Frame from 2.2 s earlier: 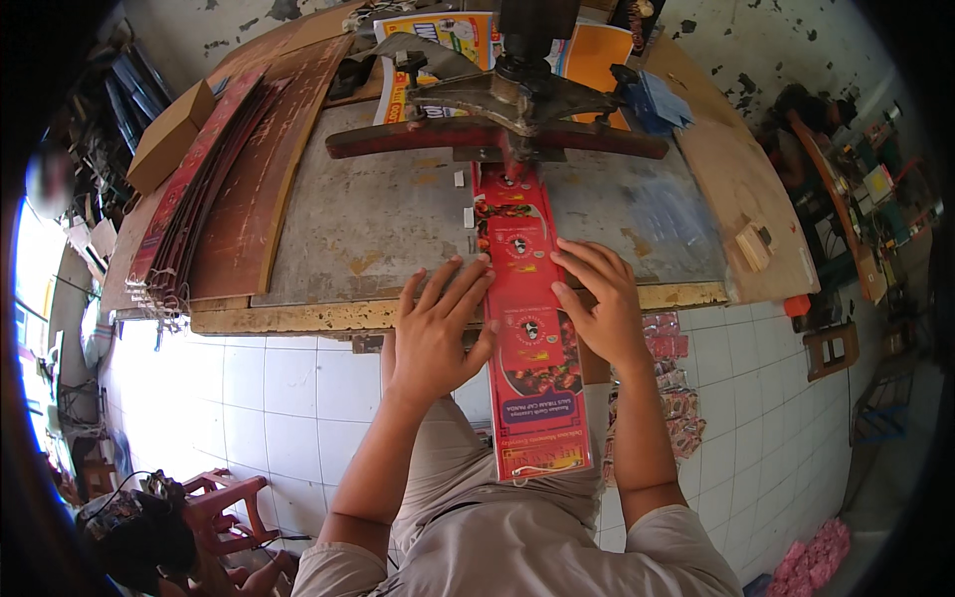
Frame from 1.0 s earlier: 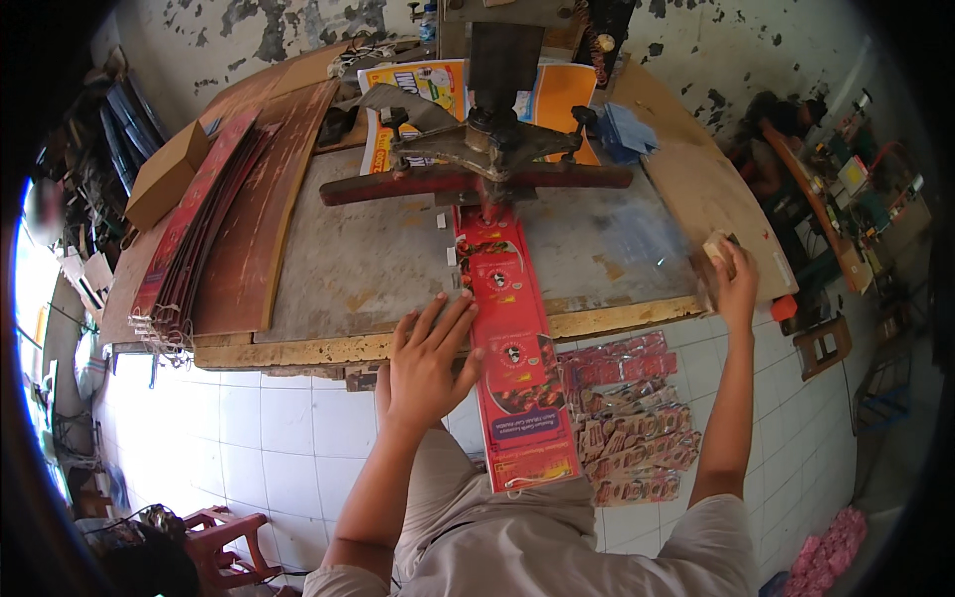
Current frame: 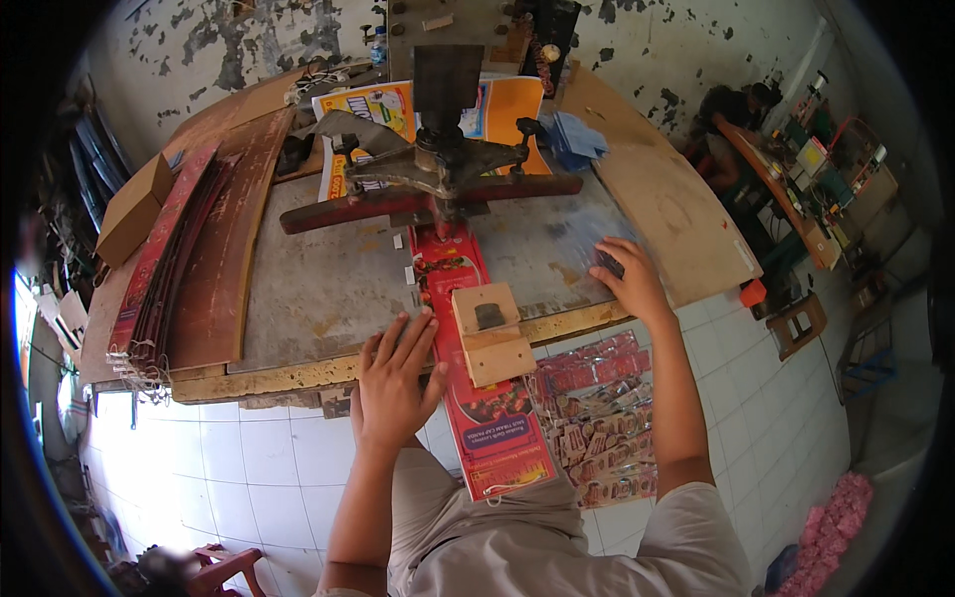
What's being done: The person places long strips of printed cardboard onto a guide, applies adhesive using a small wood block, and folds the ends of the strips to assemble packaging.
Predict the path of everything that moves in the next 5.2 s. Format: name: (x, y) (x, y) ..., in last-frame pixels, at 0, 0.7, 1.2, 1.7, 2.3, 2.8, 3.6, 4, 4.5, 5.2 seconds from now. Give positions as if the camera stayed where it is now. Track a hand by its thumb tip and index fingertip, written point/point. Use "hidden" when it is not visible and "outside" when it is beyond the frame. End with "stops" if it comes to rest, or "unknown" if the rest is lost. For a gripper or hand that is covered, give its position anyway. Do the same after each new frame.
clear plastic sheet: hidden hidden (607, 266) (607, 257) (511, 285) (547, 257) (481, 267) (482, 278) (481, 299) (481, 313)
right hand: (593, 272)/(600, 247) (584, 289)/(585, 268) (608, 267)/(608, 257) (612, 250)/(604, 242) (524, 255)/(524, 236) (576, 229)/(574, 212) (544, 248)/(548, 233) (529, 249)/(533, 232) (527, 287)/(531, 257) (514, 330)/(512, 316)

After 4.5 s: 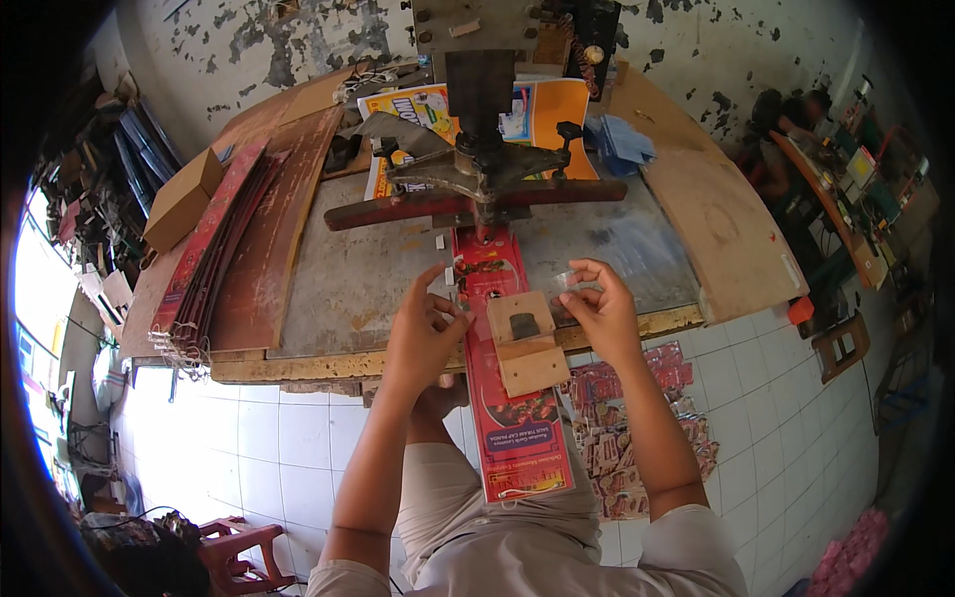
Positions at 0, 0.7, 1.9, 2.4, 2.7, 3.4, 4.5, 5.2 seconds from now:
small wooden block jig: (527, 342) (527, 342) (525, 340) (509, 338) (496, 284) (486, 256) (484, 254) (628, 283)
clear plastic sheet: (518, 303) (517, 317) (520, 315) (506, 312) (493, 263) hidden hidden hidden
left hand: (467, 320)/(440, 270) (491, 349)/(494, 329) (472, 355)/(458, 313) (474, 358)/(471, 319) (476, 357)/(470, 319) (476, 361)/(471, 320) (476, 362)/(471, 320) (451, 384)/(439, 354)
right hand: (564, 293)/(570, 263) (548, 336)/(547, 322) (541, 397)/(539, 364) (533, 395)/(529, 355) (510, 324)/(507, 297) (494, 290)/(497, 264) (495, 285)/(497, 256) (629, 330)/(640, 308)

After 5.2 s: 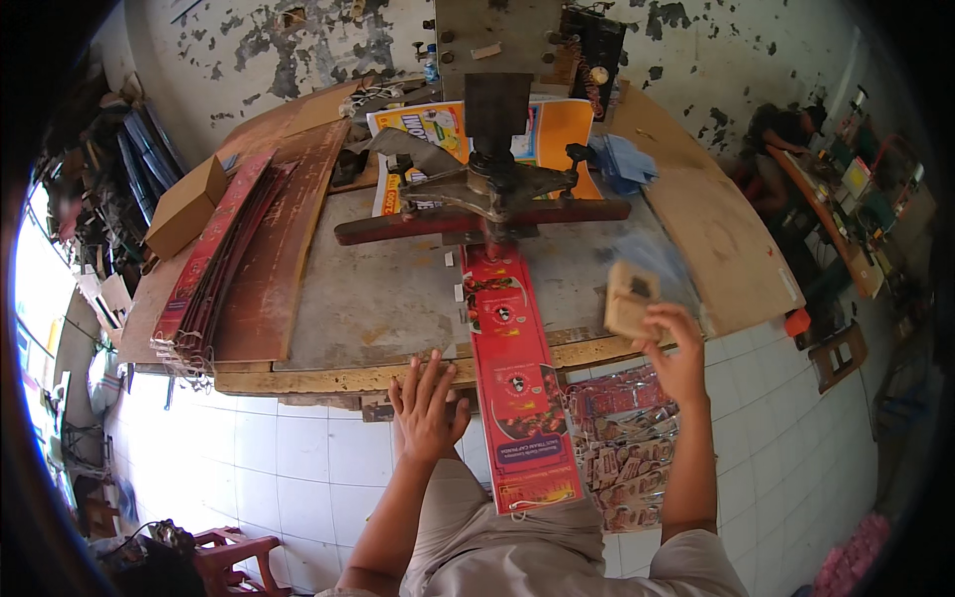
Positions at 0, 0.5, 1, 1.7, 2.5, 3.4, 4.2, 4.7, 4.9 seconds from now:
long red printed cardboard strip: (513, 363) (513, 363) (513, 363) (513, 363) (504, 343) (500, 330) (495, 330) stops
small wooden block jig: (633, 300) (662, 281) stops
left hand: (458, 398)/(447, 369) (458, 398)/(450, 372) (463, 398)/(449, 374) (462, 399)/(456, 372) (490, 397)/(486, 364) (480, 376)/(478, 333) stops
right hand: (633, 345)/(644, 324) (598, 359)/(602, 331) (596, 367)/(599, 339) (597, 380)/(597, 355) (556, 425)/(566, 380) (544, 371)/(552, 336) stops

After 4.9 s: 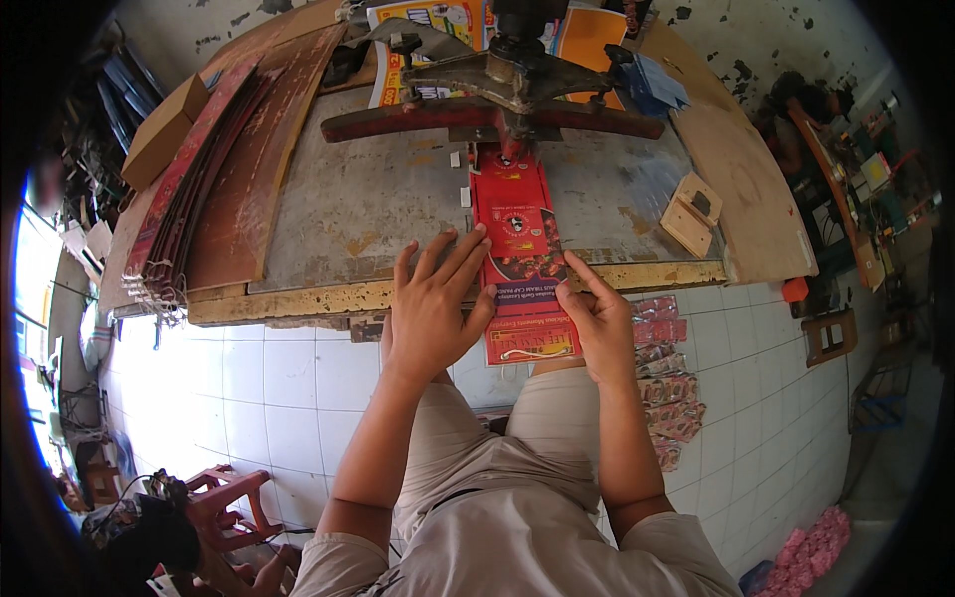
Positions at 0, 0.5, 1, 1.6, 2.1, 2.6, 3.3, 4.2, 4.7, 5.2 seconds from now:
small wooden block jig: (691, 213) (690, 208) (653, 215) (542, 268) stops
clear plastic sheet: hidden hidden hidden (308, 249) (455, 308) (481, 328) (554, 251) (583, 255) (535, 205) (530, 228)
left hand: (486, 289)/(482, 242) (474, 295)/(476, 250) (272, 237)/(238, 216) (314, 248)/(290, 199) (422, 296)/(424, 264) (440, 319)/(453, 285) (286, 206)/(307, 200) (518, 275)/(508, 223) (491, 231)/(457, 173) (484, 230)/(453, 177)
right hand: (558, 287)/(567, 253) (663, 242)/(675, 218) (644, 274)/(651, 236) (521, 308)/(526, 240) (510, 261)/(501, 239) (523, 277)/(514, 278) (583, 249)/(577, 247) (607, 247)/(620, 257) (599, 210)/(593, 190) (576, 213)/(573, 199)

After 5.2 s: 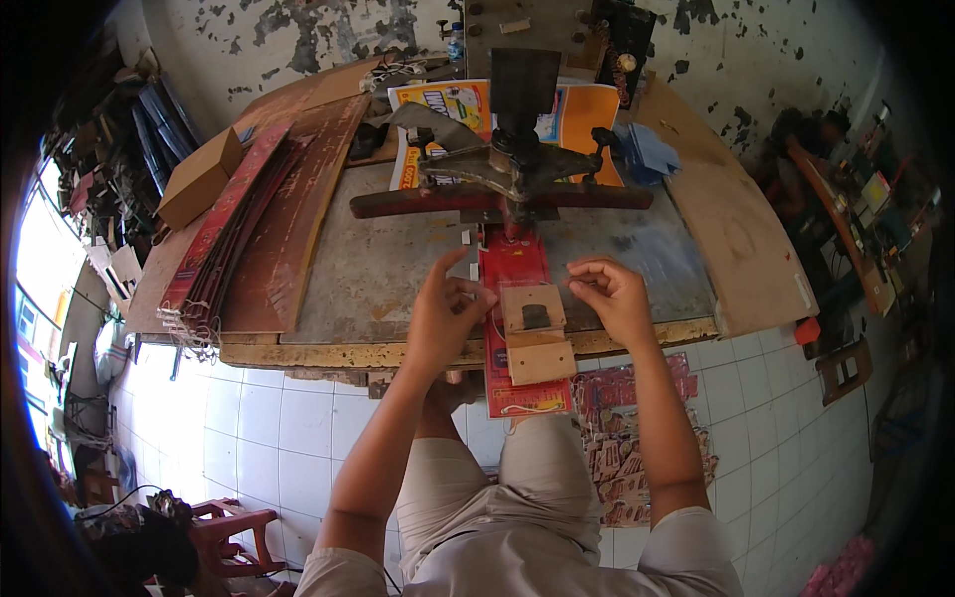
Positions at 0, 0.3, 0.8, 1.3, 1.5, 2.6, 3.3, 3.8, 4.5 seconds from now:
small wooden block jig: (537, 334) (537, 334) (537, 334) (537, 334) (537, 334) (550, 322) (534, 328) (513, 261) (509, 254)
clear plastic sheet: (531, 298) (530, 310) (531, 310) (531, 310) (531, 310) (546, 298) (532, 302) (511, 240) hidden
left hand: (489, 301)/(463, 253) (492, 330)/(493, 293) (499, 339)/(508, 318) (498, 339)/(509, 317) (497, 337)/(508, 317) (487, 348)/(480, 306) (490, 355)/(491, 311) stops
right hand: (572, 283)/(569, 270) (567, 320)/(565, 293) (562, 332)/(559, 316) (561, 332)/(561, 317) (562, 331)/(562, 316) (561, 382)/(558, 347) (552, 387)/(549, 350) (524, 305)/(520, 275) (519, 288)/(518, 259)

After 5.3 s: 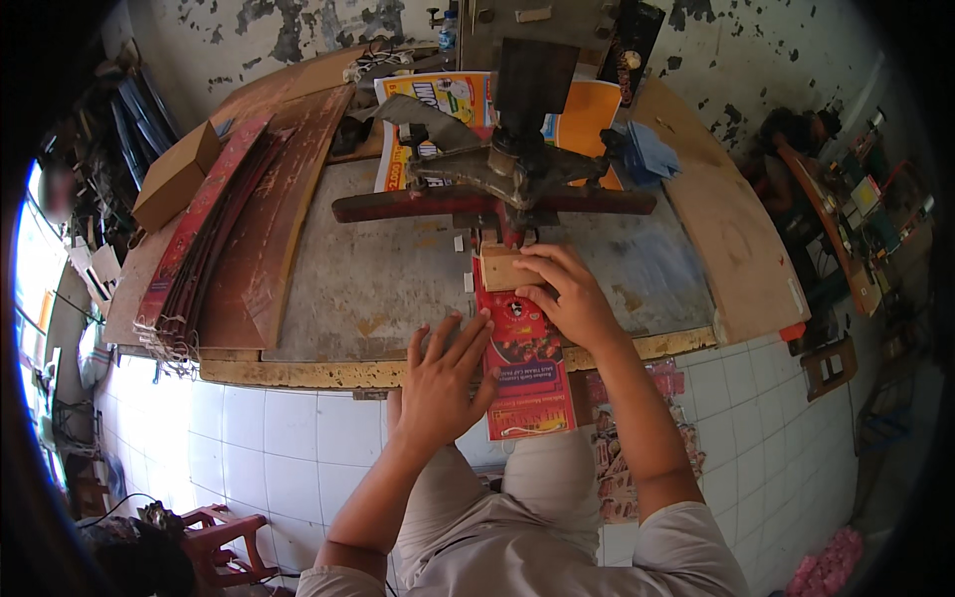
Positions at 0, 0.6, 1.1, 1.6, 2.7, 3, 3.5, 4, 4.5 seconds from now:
long red printed cardboard strip: (519, 318) (519, 318) (519, 318) (519, 318) (519, 318) (519, 318) (508, 302) (514, 270) (520, 249)
small wooden block jig: (509, 261) (525, 302) (728, 288) stops
left hand: (489, 372)/(487, 323) (471, 378)/(471, 338) (462, 388)/(450, 357) (460, 390)/(448, 363) (462, 389)/(456, 362) (462, 392)/(456, 363) (435, 263)/(433, 244) (465, 182)/(467, 170) (466, 181)/(471, 170)
right hand: (519, 294)/(520, 264) (537, 350)/(538, 318) (720, 305)/(730, 294) (652, 358)/(657, 322) (651, 355)/(657, 323) (577, 420)/(582, 370) (528, 433)/(535, 389) (531, 436)/(531, 390) (543, 406)/(541, 362)

